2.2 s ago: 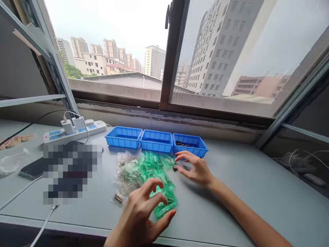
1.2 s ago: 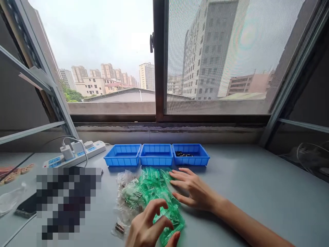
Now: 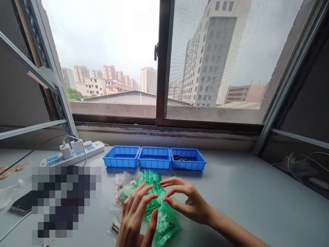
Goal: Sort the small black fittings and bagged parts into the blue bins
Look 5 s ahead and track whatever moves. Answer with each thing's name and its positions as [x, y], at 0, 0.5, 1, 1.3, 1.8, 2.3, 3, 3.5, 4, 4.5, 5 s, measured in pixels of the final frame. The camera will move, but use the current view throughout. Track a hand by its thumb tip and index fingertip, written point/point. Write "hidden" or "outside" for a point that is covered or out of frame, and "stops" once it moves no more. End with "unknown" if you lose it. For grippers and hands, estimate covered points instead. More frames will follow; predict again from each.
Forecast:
small black fitting: hidden hidden [178, 178] [178, 178] [177, 179] [178, 179] [180, 180] [185, 165] [181, 167] [187, 168] [188, 157]
left hand: [153, 211]/[158, 195] [159, 212]/[166, 208] [165, 220]/[164, 226] [163, 217]/[164, 223] [163, 215]/[164, 223] [163, 218]/[164, 225] [185, 188]/[180, 189] [187, 162]/[185, 165] [183, 163]/[181, 167] [175, 159]/[176, 165] [168, 154]/[168, 165]
right hand: [166, 201]/[164, 204] [177, 185]/[171, 184] [177, 184]/[173, 179] [177, 184]/[172, 180] [177, 182]/[172, 181] [181, 181]/[173, 177] [179, 180]/[174, 174] [185, 165]/[177, 161] [183, 164]/[178, 163] [188, 161]/[181, 168] [186, 155]/[187, 161]

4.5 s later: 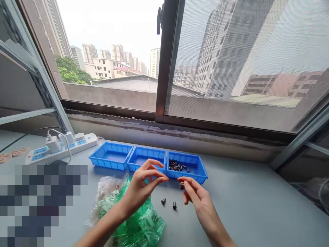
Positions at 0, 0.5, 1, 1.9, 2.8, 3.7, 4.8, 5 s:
small black fitting: [181, 185] [185, 171] hidden hidden hidden hidden hidden hidden
small black fitting: [174, 205] [174, 205] [173, 201] [172, 194] [164, 176] [166, 180] [182, 169] [189, 169]
left hand: [167, 177]/[168, 182] [158, 170]/[157, 180] [149, 163]/[155, 180] [166, 180]/[170, 193] [166, 176]/[166, 179] [170, 181]/[170, 180] [158, 168]/[157, 169] [159, 167]/[161, 170]
right hand: [183, 180]/[175, 180] [182, 171]/[183, 173] [166, 204]/[164, 195] [172, 190]/[173, 190] [165, 173]/[163, 170] [167, 182]/[167, 173] [184, 169]/[181, 165] [190, 165]/[186, 165]

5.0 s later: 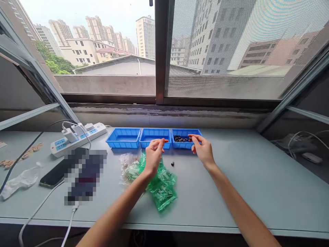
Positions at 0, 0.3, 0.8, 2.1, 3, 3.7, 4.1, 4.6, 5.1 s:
small black fitting: [173, 164] [173, 164] [171, 163] [176, 146] [173, 147] [189, 138] [189, 139] hidden hidden
left hand: [167, 139]/[168, 142] [172, 143]/[169, 147] [172, 143]/[170, 145] [176, 146]/[176, 150] [171, 149]/[170, 150] [161, 151]/[160, 152] [159, 147]/[159, 151] [166, 159]/[162, 155] [160, 148]/[162, 150]
right hand: [191, 135]/[187, 137] [189, 136]/[188, 138] [173, 164]/[171, 163] [175, 147]/[177, 142] [173, 149]/[173, 146] [187, 137]/[188, 140] [188, 138]/[188, 140] [186, 140]/[185, 138] [170, 187]/[165, 169]

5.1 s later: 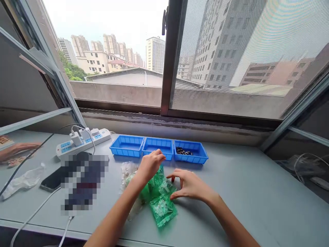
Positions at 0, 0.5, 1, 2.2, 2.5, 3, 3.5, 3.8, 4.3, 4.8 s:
small green bag of parts: [167, 187] [169, 179] [170, 178] [175, 160] [175, 158] [174, 157] [174, 158] [182, 151] [171, 161] [160, 140]
left hand: [163, 158]/[165, 161] [170, 161]/[164, 166] [166, 159]/[162, 166] [170, 161]/[166, 162] [171, 158]/[167, 162] [171, 159]/[168, 153] [168, 158]/[166, 155] [171, 163]/[169, 160] [172, 161]/[169, 164] [159, 143]/[158, 148]
right hand: [171, 200]/[166, 181] [175, 185]/[172, 175] [175, 184]/[170, 174] [178, 161]/[177, 160] [180, 158]/[178, 154] [178, 158]/[178, 157] [178, 159]/[180, 160] [185, 152]/[184, 151] [178, 159]/[176, 159] [170, 169]/[168, 163]

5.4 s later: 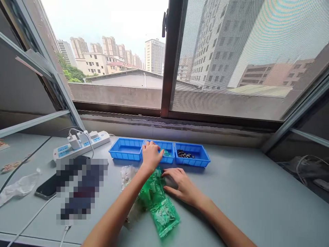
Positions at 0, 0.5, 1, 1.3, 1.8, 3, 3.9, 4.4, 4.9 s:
small green bag of parts: [157, 173] [157, 174] [176, 166] [183, 161] [183, 163] [181, 165] [177, 162] [177, 162] [160, 142]
left hand: [162, 150]/[160, 153] [146, 144]/[147, 144] [173, 167]/[165, 169] [173, 165]/[170, 162] [179, 172]/[173, 172] [177, 162]/[171, 168] [177, 164]/[171, 167] [172, 161]/[172, 159] [158, 144]/[158, 151]
right hand: [165, 189]/[161, 179] [170, 180]/[164, 175] [183, 161]/[179, 161] [189, 156]/[186, 155] [191, 155]/[188, 157] [189, 157]/[187, 155] [179, 166]/[179, 158] [184, 163]/[182, 166] [177, 170]/[176, 165]

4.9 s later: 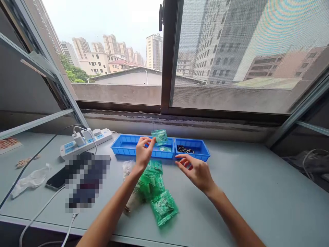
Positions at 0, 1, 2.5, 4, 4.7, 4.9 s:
small green bag of parts: [159, 137] [165, 148] hidden hidden hidden hidden
small green bag of parts: [163, 207] [165, 204] [194, 147] [180, 153] [174, 154] [174, 151]
left hand: [157, 139]/[157, 145] [162, 142]/[162, 145] [172, 159]/[163, 166] [173, 158]/[166, 158] [172, 157]/[168, 159] [169, 151]/[166, 155]
right hand: [176, 164]/[175, 159] [170, 208]/[166, 188] [202, 143]/[199, 146] [180, 154]/[184, 151] [177, 159]/[179, 153] [176, 157]/[180, 147]

